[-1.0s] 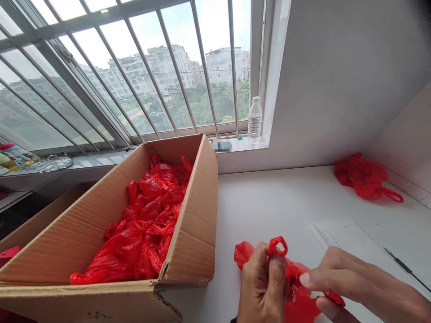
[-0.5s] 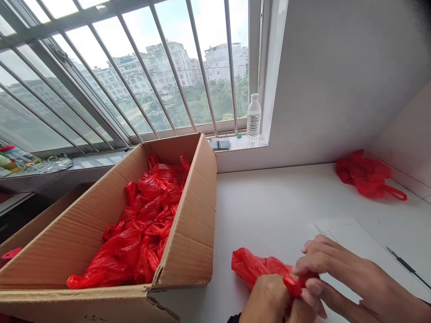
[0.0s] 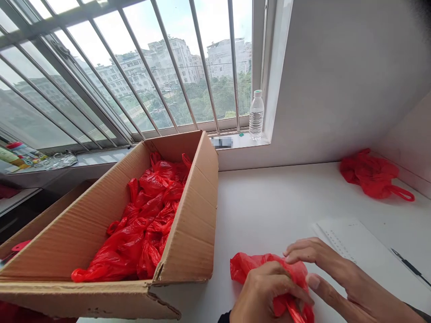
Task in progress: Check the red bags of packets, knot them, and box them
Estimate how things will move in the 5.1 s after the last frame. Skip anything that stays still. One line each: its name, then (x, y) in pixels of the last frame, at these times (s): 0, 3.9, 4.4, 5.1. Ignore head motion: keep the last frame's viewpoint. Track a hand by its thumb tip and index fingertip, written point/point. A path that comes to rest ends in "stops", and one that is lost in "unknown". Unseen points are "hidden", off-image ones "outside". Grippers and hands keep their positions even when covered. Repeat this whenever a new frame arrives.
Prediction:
red plastic bag of packets: (269, 276) (174, 172) (174, 172) hidden

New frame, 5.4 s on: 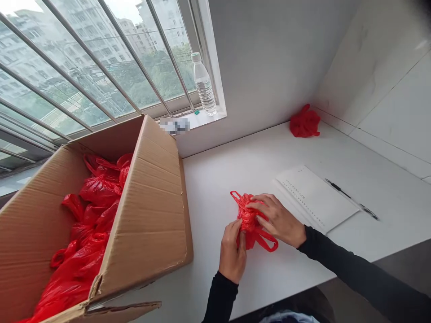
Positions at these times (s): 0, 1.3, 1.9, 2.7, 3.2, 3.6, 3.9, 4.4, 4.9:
red plastic bag of packets: (250, 222) (239, 219) (245, 216) (244, 215) (243, 212) (241, 210) (244, 213) (256, 229) (256, 239)
left hand: (242, 230)/(247, 221) (221, 214)/(226, 208) (228, 222)/(232, 217) (230, 226)/(228, 213) (225, 218)/(225, 211) (218, 221)/(218, 207) (219, 221)/(207, 206) (235, 228)/(231, 213) (237, 235)/(247, 241)
right hand: (260, 214)/(248, 207) (254, 205)/(248, 205) (267, 229)/(259, 227) (253, 212)/(257, 216) (258, 213)/(262, 214) (266, 202)/(259, 186) (276, 195)/(275, 188) (270, 218)/(250, 195) (266, 222)/(254, 218)

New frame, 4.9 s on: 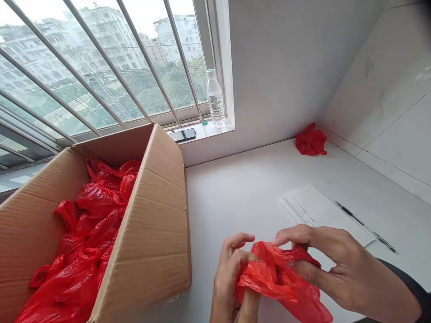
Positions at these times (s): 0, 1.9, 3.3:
red plastic bag of packets: (279, 278) (263, 260) (265, 268)
left hand: (255, 270)/(265, 276) (300, 282)/(297, 274) (246, 251)/(259, 240)
right hand: (290, 257)/(277, 251) (284, 268)/(277, 264) (254, 245)/(246, 248)

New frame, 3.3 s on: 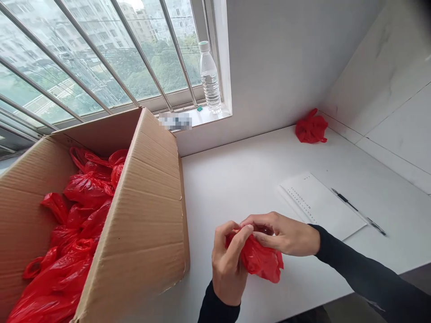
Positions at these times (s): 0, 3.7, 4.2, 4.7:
red plastic bag of packets: (311, 127) (311, 127) (304, 123) (253, 168)
right hand: (250, 234)/(241, 237) (275, 179)/(271, 184) (286, 138)/(288, 135) (239, 186)/(236, 179)

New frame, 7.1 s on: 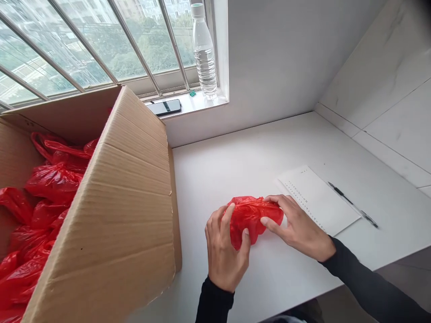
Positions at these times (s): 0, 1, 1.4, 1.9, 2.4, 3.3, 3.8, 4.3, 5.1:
red plastic bag of packets: (253, 219) (260, 217) (247, 227) (255, 227) (254, 225) (259, 223) (264, 218) (254, 224) (259, 224)
left hand: (238, 227)/(233, 210) (239, 216)/(231, 206) (223, 227)/(228, 225) (240, 237)/(234, 235) (227, 250)/(238, 250) (242, 244)/(231, 252) (241, 236)/(230, 227) (233, 224)/(222, 228) (236, 233)/(235, 228)
right hand: (268, 216)/(266, 207) (289, 208)/(288, 206) (264, 224)/(259, 230) (267, 224)/(270, 234) (256, 215)/(258, 224) (275, 215)/(268, 216) unknown

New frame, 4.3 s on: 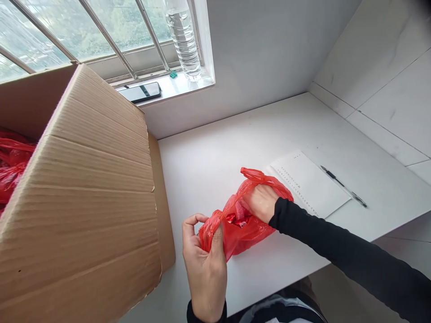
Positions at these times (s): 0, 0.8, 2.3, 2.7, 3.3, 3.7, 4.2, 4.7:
red plastic bag of packets: (241, 218) (246, 218) (252, 251) (222, 279) (240, 260) (247, 287) (241, 273) (227, 264)
left hand: (220, 219)/(209, 223) (222, 230)/(222, 223) (284, 275)/(250, 225) (179, 280)/(220, 261) (237, 234)/(238, 251) (258, 270)/(255, 241) (249, 233)/(270, 267) (228, 226)/(244, 233)
right hand: (247, 199)/(251, 207) (254, 222)/(248, 220) unknown

